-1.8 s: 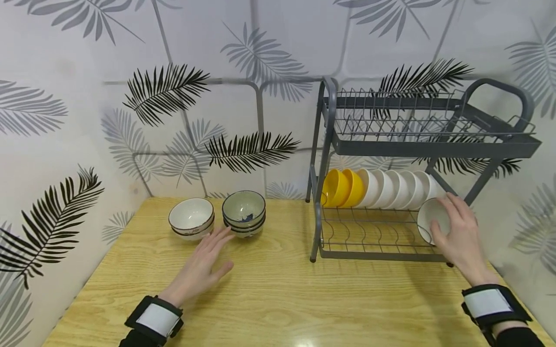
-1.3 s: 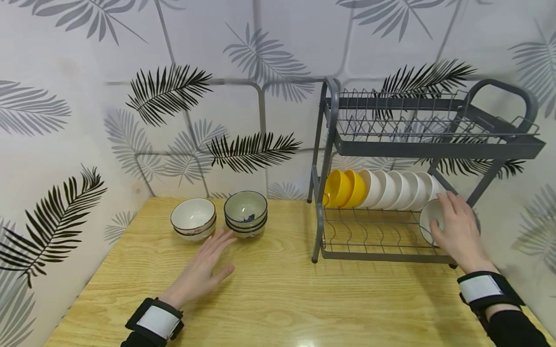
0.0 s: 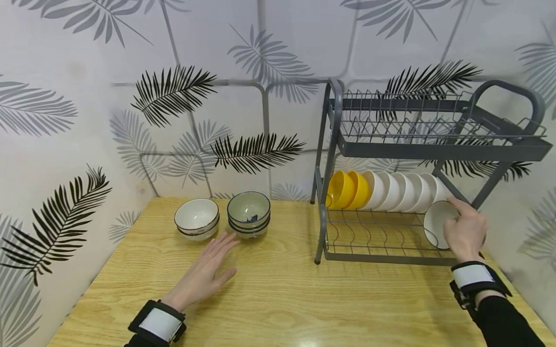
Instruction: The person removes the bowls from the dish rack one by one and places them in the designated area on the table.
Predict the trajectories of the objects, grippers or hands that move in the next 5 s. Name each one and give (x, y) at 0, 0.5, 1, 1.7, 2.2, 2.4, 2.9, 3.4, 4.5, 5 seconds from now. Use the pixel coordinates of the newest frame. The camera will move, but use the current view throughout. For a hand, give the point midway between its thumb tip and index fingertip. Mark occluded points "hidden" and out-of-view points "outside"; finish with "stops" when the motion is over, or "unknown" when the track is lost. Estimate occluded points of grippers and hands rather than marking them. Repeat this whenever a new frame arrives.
white bowl with brown rim: (442, 225) (442, 223) (445, 217) (445, 223) (436, 226) (433, 226) (417, 230) (394, 239) (339, 278) (330, 290)
left hand: (242, 249) (241, 248) (241, 248) (245, 247) (247, 247) (248, 247) (254, 246) (268, 249) (314, 289) (321, 308)
right hand: (441, 205) (439, 204) (440, 201) (455, 205) (444, 216) (436, 217) (416, 218) (391, 221) (337, 249) (327, 261)

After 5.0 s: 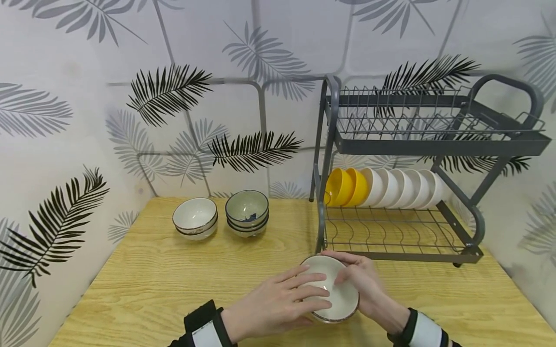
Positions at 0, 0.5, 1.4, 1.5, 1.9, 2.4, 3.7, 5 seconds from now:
white bowl with brown rim: (328, 288) (324, 293) (301, 281) (295, 276) (268, 253) (229, 225) (197, 207) (193, 210)
left hand: (319, 306) (312, 312) (293, 301) (289, 297) (267, 275) (236, 245) (212, 217) (242, 210)
right hand: (325, 259) (321, 262) (322, 247) (326, 246) (337, 246) (347, 247) (359, 248) (362, 246)

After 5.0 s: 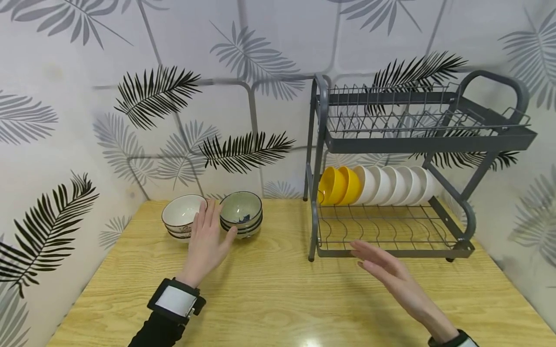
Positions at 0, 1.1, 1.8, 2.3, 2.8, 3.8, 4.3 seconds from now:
left hand: (234, 212) (259, 219) stops
right hand: (355, 244) (341, 202) (329, 190) (323, 185) (319, 187) (314, 188) (321, 185)

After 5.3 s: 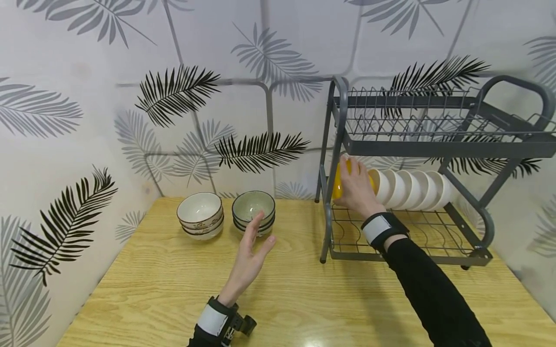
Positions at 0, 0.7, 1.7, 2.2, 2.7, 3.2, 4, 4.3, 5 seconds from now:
yellow bowl: (345, 180) (349, 180) (360, 190) (340, 226) (328, 247) (321, 261) (308, 265) (290, 266) (236, 264)
right hand: (334, 179) (339, 178) (359, 185) (341, 214) (328, 234) (320, 243) (317, 242) (319, 239) (323, 235)

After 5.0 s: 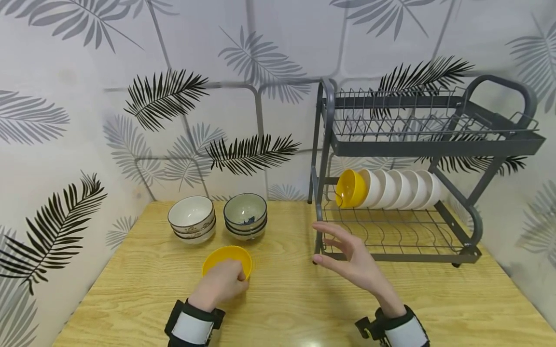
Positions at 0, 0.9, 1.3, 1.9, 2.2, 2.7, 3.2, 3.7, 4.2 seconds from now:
yellow bowl: (228, 267) (181, 266) (176, 266) stops
left hand: (245, 276) (208, 269) (204, 269) (245, 250) (256, 260) unknown

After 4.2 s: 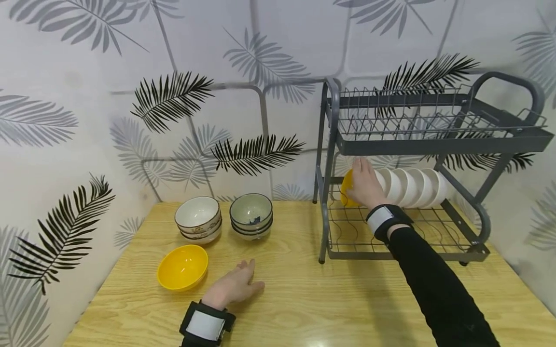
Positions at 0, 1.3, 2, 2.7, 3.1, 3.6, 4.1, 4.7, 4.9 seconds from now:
yellow bowl: (354, 188) (352, 188) (354, 184) (353, 180) (351, 181) (351, 181) (357, 183) (372, 196) (372, 206)
right hand: (346, 174) (338, 187) (341, 183) (342, 177) (344, 177) (349, 176) (355, 177) (369, 185) (370, 194)

